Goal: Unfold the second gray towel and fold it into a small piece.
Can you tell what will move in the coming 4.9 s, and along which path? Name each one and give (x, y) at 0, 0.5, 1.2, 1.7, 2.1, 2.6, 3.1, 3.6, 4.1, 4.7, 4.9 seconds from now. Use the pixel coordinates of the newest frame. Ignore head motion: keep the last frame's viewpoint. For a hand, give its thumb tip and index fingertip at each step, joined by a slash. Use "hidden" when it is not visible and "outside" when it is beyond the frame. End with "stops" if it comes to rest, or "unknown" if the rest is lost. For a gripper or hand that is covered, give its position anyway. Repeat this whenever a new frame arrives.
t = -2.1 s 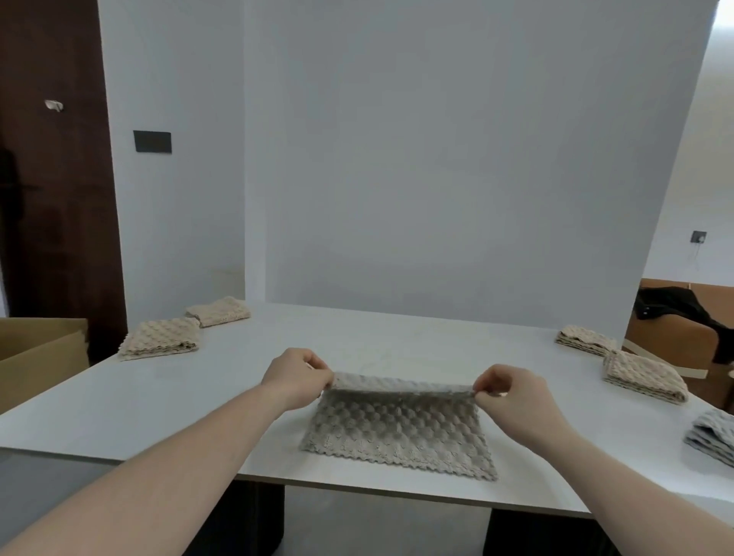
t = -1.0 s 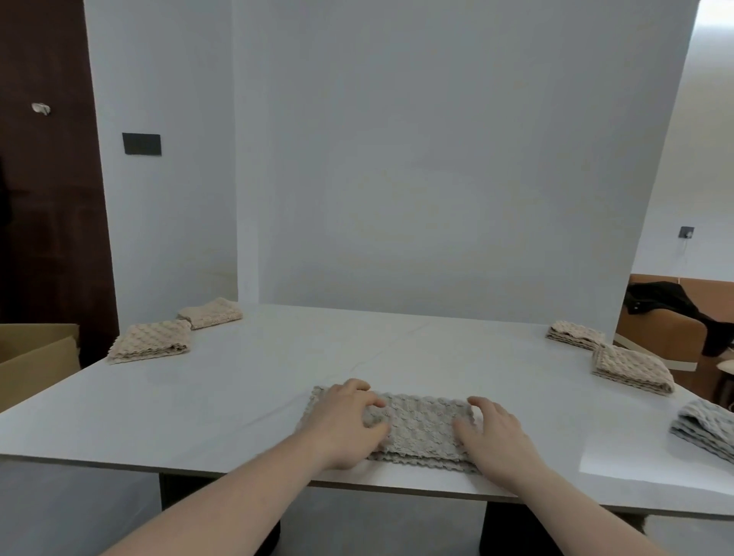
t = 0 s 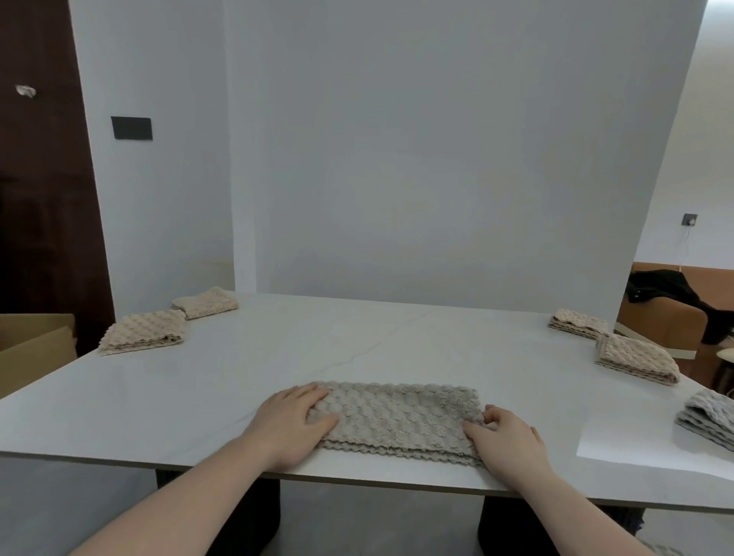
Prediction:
light gray textured towel: (388, 420) (390, 419) (370, 411) (343, 414) (334, 413) (351, 407) (353, 404) (352, 369) (247, 273) (105, 310) (85, 317)
left hand: (338, 410)/(327, 383) (330, 408)/(318, 383) (321, 404)/(318, 378) (316, 395)/(320, 382) (321, 377)/(318, 400) (320, 395)/(308, 391) (335, 406)/(322, 404) (330, 384)/(319, 386) (206, 289)/(204, 282) (68, 312)/(86, 309) (51, 322)/(67, 314)
right hand: (469, 422)/(477, 430) (474, 405)/(479, 419) (409, 342)/(413, 349) (349, 375)/(352, 377) (351, 396)/(340, 390) (383, 407)/(392, 385) (380, 416)/(390, 411) (378, 387)/(379, 383) (279, 286)/(293, 290) (125, 323)/(149, 334) (109, 327)/(133, 339)

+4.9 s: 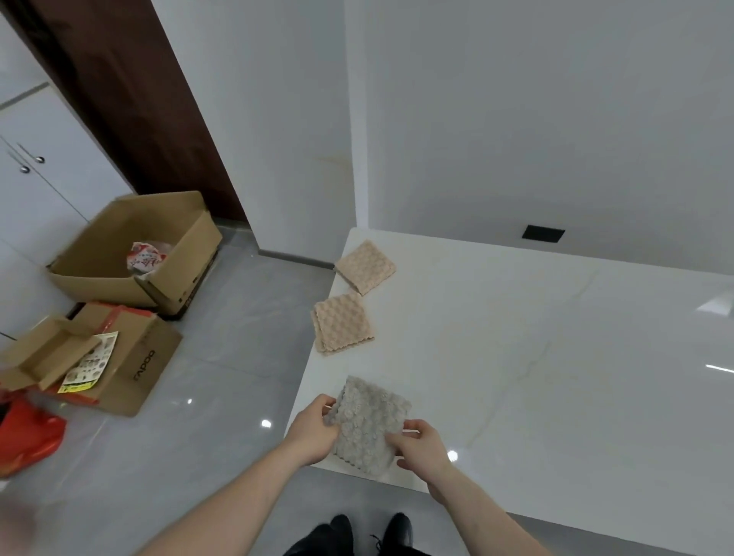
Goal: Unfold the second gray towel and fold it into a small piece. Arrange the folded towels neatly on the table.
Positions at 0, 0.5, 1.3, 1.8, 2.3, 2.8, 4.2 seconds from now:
light gray textured towel: (367, 425) (346, 417) (354, 431) (351, 439) (348, 444) (343, 456) (343, 456)
left hand: (340, 422)/(344, 409) (314, 389)/(314, 377) (310, 382)/(311, 378) (303, 399)/(297, 392) (301, 397)/(321, 369) (323, 302)/(328, 287) (326, 327)/(321, 318)
right hand: (387, 435)/(396, 428) (345, 424)/(355, 416) (346, 402)/(362, 402) (347, 401)/(366, 389) (340, 411)/(348, 381) (355, 339)/(374, 335) (374, 309)/(378, 304)

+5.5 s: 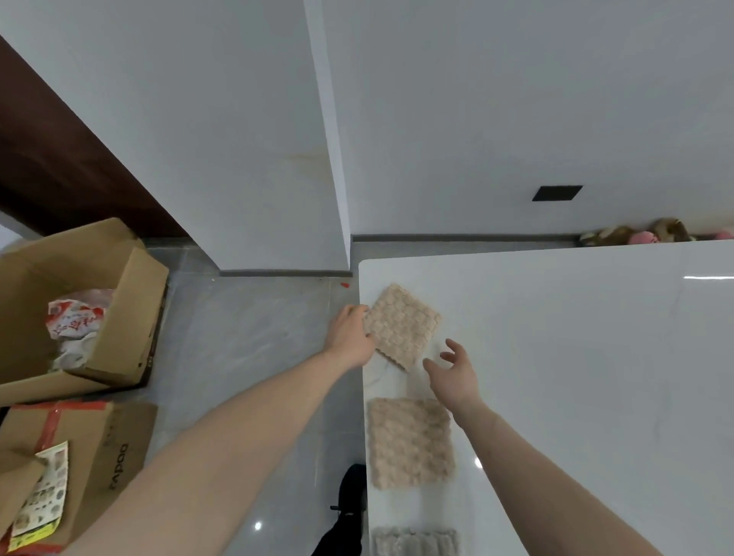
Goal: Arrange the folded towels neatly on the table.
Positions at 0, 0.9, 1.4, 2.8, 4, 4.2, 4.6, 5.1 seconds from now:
left hand: (369, 333)/(365, 308) (383, 331)/(363, 326) (375, 333)/(371, 311) outside/(432, 513) outside outside outside outside
right hand: (427, 359)/(448, 339) (425, 320)/(434, 299) (423, 335)/(430, 305) outside/(518, 538) outside outside outside outside

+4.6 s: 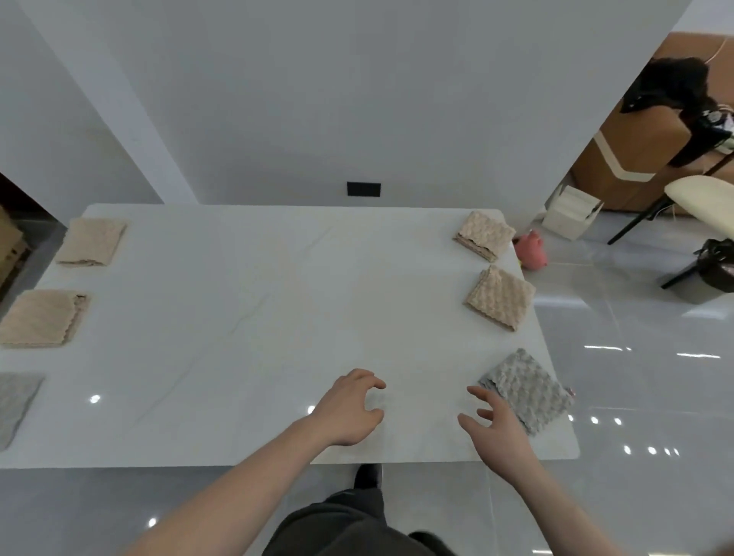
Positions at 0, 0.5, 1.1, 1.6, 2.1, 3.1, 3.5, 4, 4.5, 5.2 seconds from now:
gray textured towel: (528, 391) (528, 391) (529, 390) (520, 391) (525, 396) (521, 405) (511, 408) stops
left hand: (379, 408)/(384, 383) (487, 386)/(477, 366) (509, 385)/(508, 389) (511, 400)/(491, 385) (521, 399)/(517, 403) (517, 392)/(516, 362) (498, 313)/(485, 300) (491, 297)/(490, 300) (494, 300)/(486, 298) (513, 307)/(497, 289)
right hand: (463, 415)/(467, 387) (555, 404)/(560, 385) (574, 395)/(565, 386) (561, 380)/(564, 367) (560, 368)/(558, 371) (549, 364)/(548, 369) (535, 315)/(537, 314) (525, 297)/(522, 303) (526, 298)/(526, 289) (537, 311)/(521, 293)

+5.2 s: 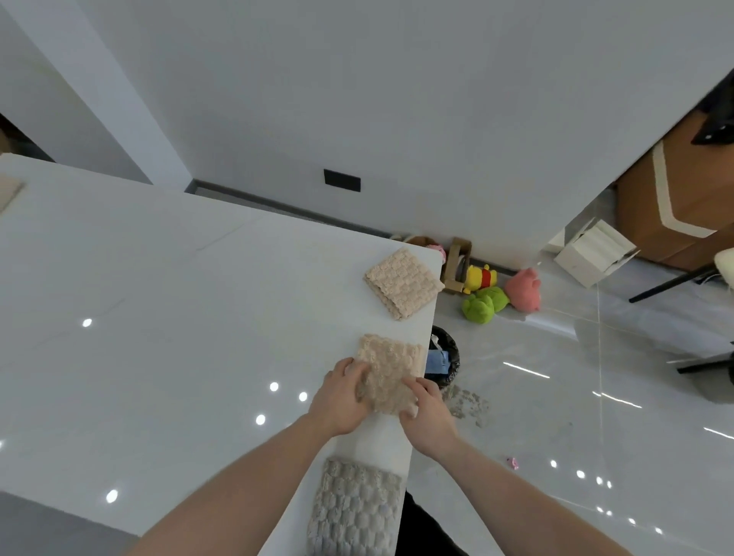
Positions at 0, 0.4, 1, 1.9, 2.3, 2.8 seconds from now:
left hand: (371, 399)/(371, 365) (372, 322)/(370, 297) (386, 283)/(377, 266) (393, 297)/(394, 275) (390, 296)/(399, 272) (375, 325)/(382, 291)
right hand: (406, 410)/(404, 377) (422, 340)/(428, 325) (424, 295)/(445, 291) (427, 293)/(435, 269) (432, 298)/(431, 271) (418, 333)/(412, 307)

